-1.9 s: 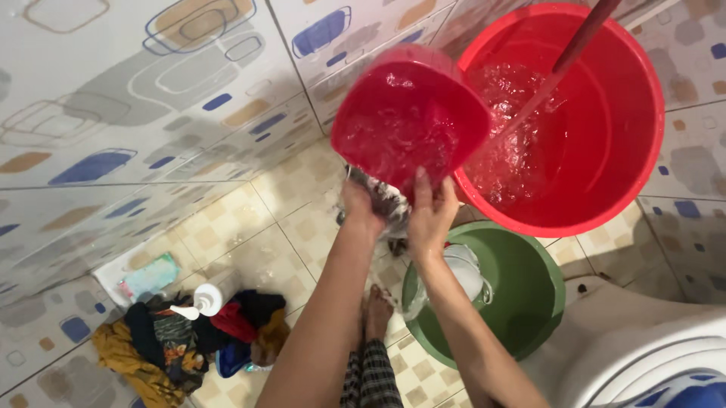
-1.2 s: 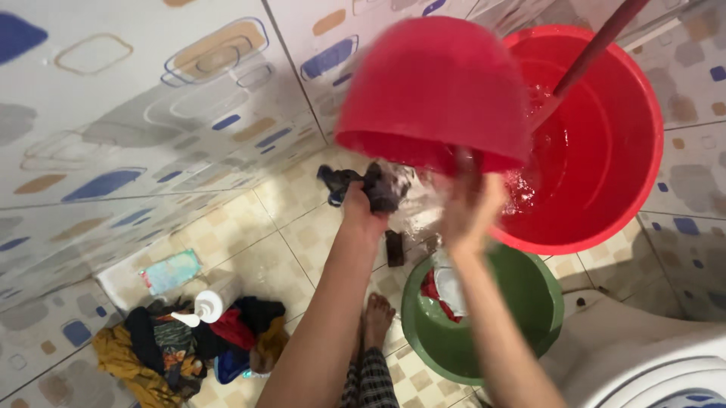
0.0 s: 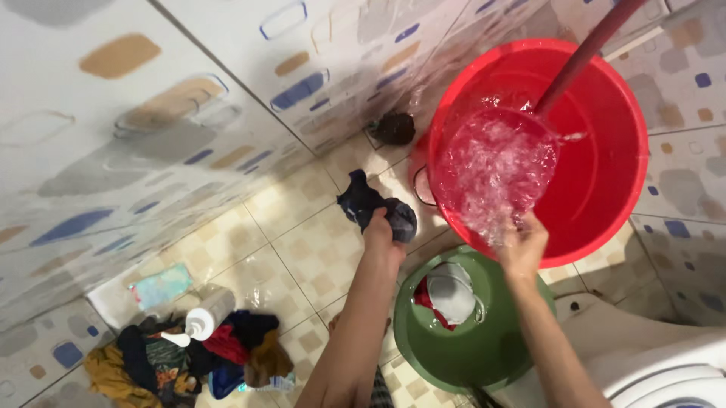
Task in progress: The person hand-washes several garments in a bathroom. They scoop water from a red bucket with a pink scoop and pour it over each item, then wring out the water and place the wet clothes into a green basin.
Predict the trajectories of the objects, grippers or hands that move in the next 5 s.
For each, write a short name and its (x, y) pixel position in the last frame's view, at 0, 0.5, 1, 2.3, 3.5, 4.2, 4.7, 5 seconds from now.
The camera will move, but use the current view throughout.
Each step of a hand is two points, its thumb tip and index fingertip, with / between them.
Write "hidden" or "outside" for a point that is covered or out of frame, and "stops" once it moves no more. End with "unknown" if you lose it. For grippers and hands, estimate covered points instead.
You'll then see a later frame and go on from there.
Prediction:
pink water scoop: (499, 168) (425, 165) (366, 213) (500, 164) (399, 176) (520, 181) (499, 172) (462, 165)
dark gray and blue garment: (377, 209) (390, 229) hidden (358, 223) (334, 230) (355, 206) (374, 223) (378, 206)
left hand: (383, 208)/(387, 207) (384, 198)/(389, 198) (379, 216)/(369, 205) (404, 233)/(391, 216) (349, 243)/(346, 233) (359, 217)/(349, 219) (398, 225)/(389, 244) (417, 224)/(393, 222)
right hand: (505, 208)/(502, 209) (444, 207)/(442, 197) (440, 249)/(451, 206) (524, 205)/(519, 213) (453, 247)/(478, 194) (531, 210)/(548, 179) (511, 220)/(509, 222) (471, 218)/(480, 201)

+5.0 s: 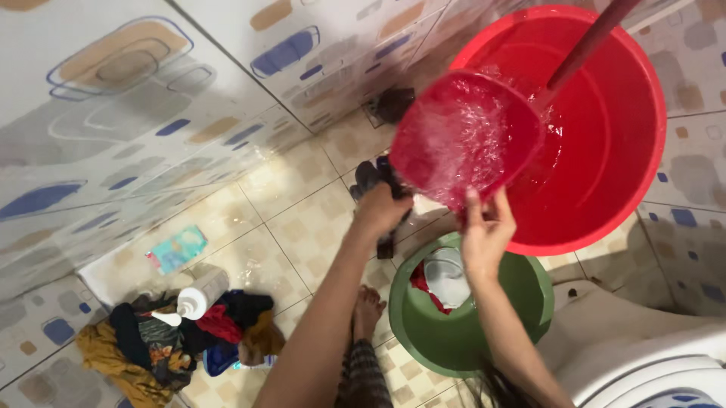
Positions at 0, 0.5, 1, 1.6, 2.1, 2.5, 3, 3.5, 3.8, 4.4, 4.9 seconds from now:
pink water scoop: (465, 138) (405, 155) (396, 173) (496, 166) (492, 136) (413, 104) (347, 135) (544, 155) (489, 154) (459, 171) (528, 155)
dark gray and blue garment: (377, 181) (314, 183) (337, 189) (367, 197) (373, 185) (366, 192) (332, 213) (343, 184) (360, 182) (369, 169) (381, 189)
left hand: (416, 200)/(392, 198) (364, 203)/(353, 191) (352, 196)/(345, 190) (378, 197)/(372, 203) (393, 217)/(394, 189) (406, 194)/(401, 185) (365, 188)/(358, 170) (326, 188)/(331, 179) (343, 193)/(346, 177) (373, 159)/(376, 157) (371, 183)/(374, 174)
right hand: (471, 194)/(481, 177) (442, 208)/(477, 168) (467, 204)/(468, 187) (519, 190)/(530, 155) (504, 186)/(508, 184) (433, 156)/(444, 141) (401, 190)/(412, 166) (561, 197)/(590, 157) (512, 189)/(526, 180) (488, 232)/(519, 200) (543, 211)/(577, 172)

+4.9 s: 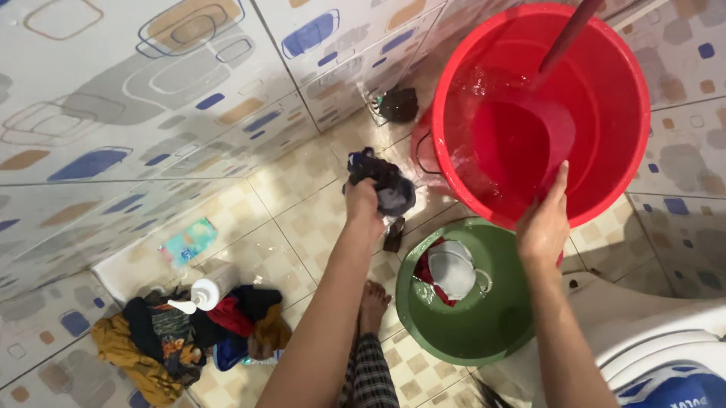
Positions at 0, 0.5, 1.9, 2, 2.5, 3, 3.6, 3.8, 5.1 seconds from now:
pink water scoop: (522, 142) (492, 169) stops
dark gray and blue garment: (382, 184) (382, 240) (405, 190) (407, 195) (416, 219) (372, 199) (360, 231) (356, 256) (409, 250)
left hand: (373, 178)/(376, 170) (355, 251)/(369, 238) (343, 216)/(345, 198) (319, 212)/(332, 205) (370, 210)/(361, 217) (391, 232)/(389, 213) (302, 254)/(339, 234) (301, 228)/(342, 214) (412, 278)/(403, 259)
right hand: (537, 198)/(567, 160) (432, 233)/(379, 218) (396, 181)/(401, 168) (437, 168)/(437, 171) (479, 173)/(445, 202) (385, 256)/(378, 209) (328, 287)/(331, 234) (317, 335)/(330, 295) (351, 248)/(359, 228)

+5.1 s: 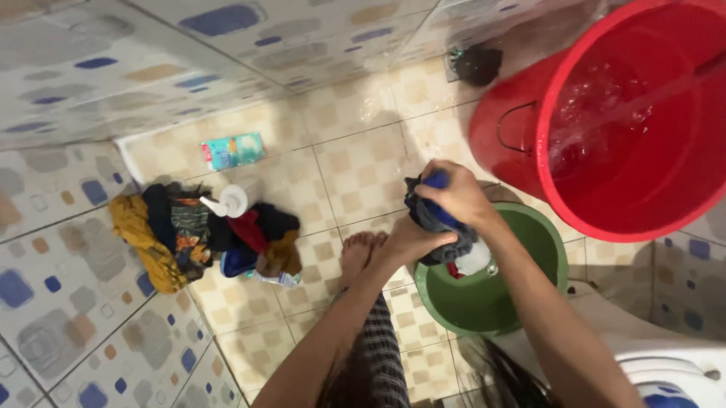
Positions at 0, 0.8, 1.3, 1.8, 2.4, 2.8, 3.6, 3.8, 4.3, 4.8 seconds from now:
dark gray and blue garment: (437, 221) (487, 259) (448, 227) (462, 246) (514, 248) stops
mustard yellow garment: (144, 243) (144, 243) (144, 243) (144, 243) (144, 243) (144, 233) (636, 350) hidden hidden hidden
left hand: (455, 243)/(444, 223) (484, 284)/(492, 265) (467, 263)/(454, 253) (483, 272)/(476, 251) (217, 276)/(190, 291) (188, 267)/(172, 271) (473, 315)/(464, 257) outside unknown
right hand: (411, 194)/(418, 178) (481, 212)/(482, 206) (434, 198)/(438, 195) (457, 231)/(467, 217) (239, 263)/(245, 254) (281, 250)/(280, 245) (708, 188)/(566, 184) outside unknown

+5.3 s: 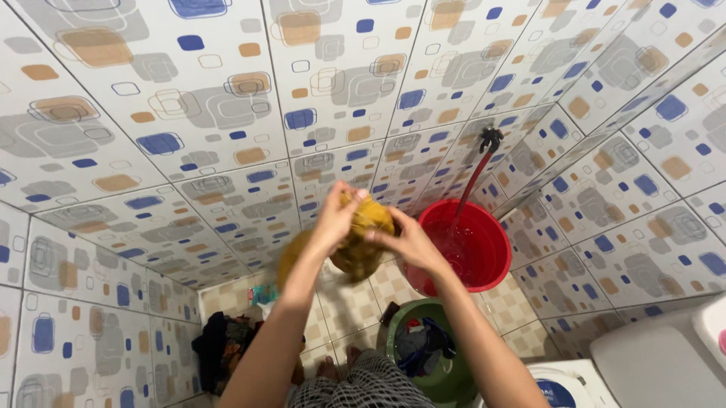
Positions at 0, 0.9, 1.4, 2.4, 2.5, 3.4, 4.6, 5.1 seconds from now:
mustard yellow garment: (354, 236) (375, 252) (367, 250) (359, 253) (357, 253) (385, 275) (380, 252) (384, 251)
left hand: (363, 193)/(354, 199) (316, 267)/(313, 251) (314, 270)/(304, 239) (332, 236)/(326, 214) (346, 226)/(339, 208) (383, 269)/(384, 262) (400, 274)/(380, 271) (401, 267)/(383, 262)
right hand: (374, 237)/(383, 206) (406, 209)/(400, 205) (433, 209)/(436, 203) (415, 237)/(412, 219) (407, 239)/(411, 231) (424, 273)/(435, 263) (423, 257)/(436, 254) (444, 303)/(455, 290)

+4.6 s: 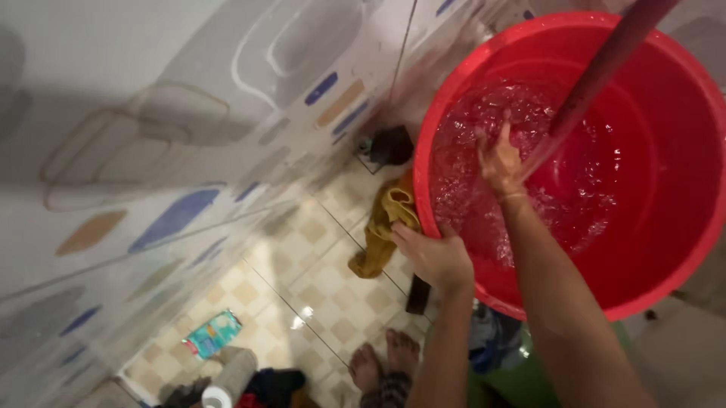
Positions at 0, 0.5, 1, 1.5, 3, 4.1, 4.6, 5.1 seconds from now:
pink water scoop: (558, 159) (545, 144) (513, 170) (485, 190) (485, 205) (513, 192) (470, 189) (528, 162)
mustard yellow garment: (383, 227) (387, 226) (382, 224) (332, 242) (342, 255) (368, 233) (350, 238) (361, 219)
left hand: (444, 220)/(398, 219) (443, 213)/(399, 210) (428, 202)/(375, 202) (402, 221)/(393, 188) (397, 231)/(381, 234) (412, 258)/(397, 220) (408, 224)/(411, 181) (364, 233)/(355, 208)
right hand: (481, 138)/(509, 119) (534, 210)/(553, 180) (540, 201)/(552, 236) (515, 248)/(520, 267) (521, 255)/(527, 273) (537, 237)/(551, 261) (503, 242)/(514, 256) (573, 232)/(579, 221)

